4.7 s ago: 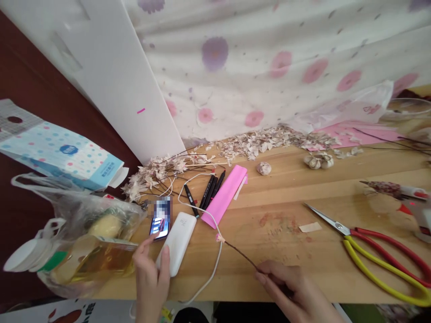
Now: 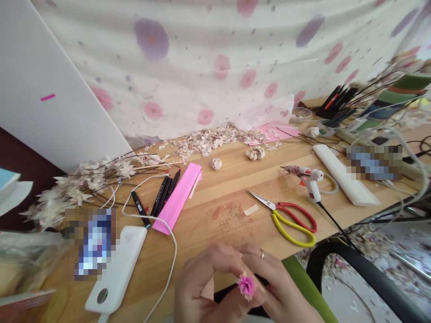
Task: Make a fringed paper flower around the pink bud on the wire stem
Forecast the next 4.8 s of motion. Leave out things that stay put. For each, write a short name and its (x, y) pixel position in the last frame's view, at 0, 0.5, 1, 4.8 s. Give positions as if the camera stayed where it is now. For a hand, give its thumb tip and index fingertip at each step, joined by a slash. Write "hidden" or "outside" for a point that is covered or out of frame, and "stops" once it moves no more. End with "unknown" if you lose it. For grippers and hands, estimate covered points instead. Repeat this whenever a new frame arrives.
pink paper flower on wire stem: (246, 286) (249, 288) (253, 293) (204, 284)
left hand: (263, 296)/(255, 293) (249, 272)/(251, 289) (245, 277)/(253, 296) (207, 314)/(210, 301)
right hand: (243, 277)/(229, 270) outside/(243, 287) outside/(262, 301) outside

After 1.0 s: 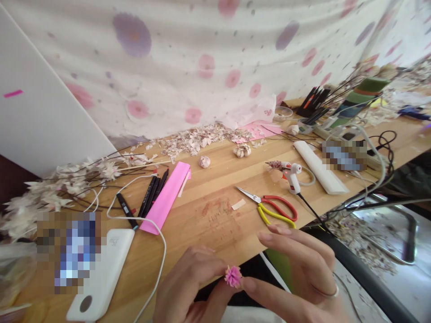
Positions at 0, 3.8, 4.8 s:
pink paper flower on wire stem: (233, 276) (189, 275) (205, 227)
left hand: (227, 264)/(233, 278) (189, 300)/(193, 289) (90, 271)/(47, 275)
right hand: outside/(239, 280) (211, 308)/(215, 320) unknown

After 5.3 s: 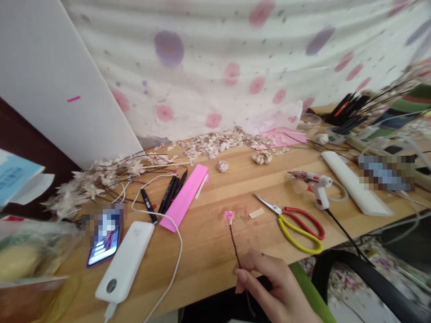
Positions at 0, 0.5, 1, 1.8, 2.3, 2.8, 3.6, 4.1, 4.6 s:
pink paper flower on wire stem: (229, 217) (231, 239) (227, 262) (224, 260) (224, 260) (224, 255) (229, 261) (230, 259) (227, 263)
right hand: (236, 266)/(237, 289) (241, 283)/(236, 286) (242, 282)/(232, 282) (244, 272)/(238, 274) (242, 282)/(239, 286) (237, 274)/(236, 279) (238, 276)/(234, 278) (237, 278)/(236, 282) (237, 279)/(233, 281)

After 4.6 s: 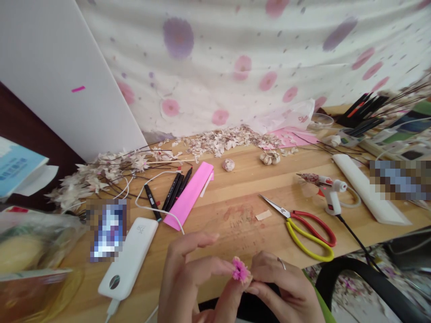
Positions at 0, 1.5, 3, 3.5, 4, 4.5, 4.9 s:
pink paper flower on wire stem: (240, 271) (242, 268) (244, 270) (241, 260) (244, 262) (243, 264) (244, 268)
right hand: (249, 288)/(244, 289) (249, 288)/(248, 294) (246, 286)/(244, 294) (247, 282)/(242, 287) (250, 282)/(244, 286) stops

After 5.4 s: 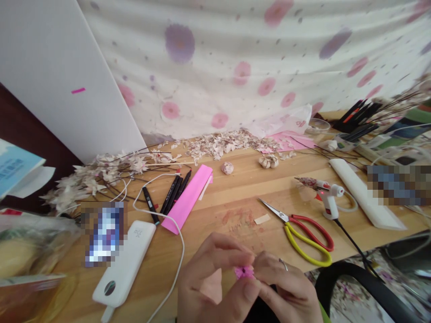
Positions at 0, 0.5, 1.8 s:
pink paper flower on wire stem: (244, 271) (253, 265) (248, 268)
left hand: (262, 276)/(254, 261) (235, 276)/(232, 240) (270, 278)/(269, 266)

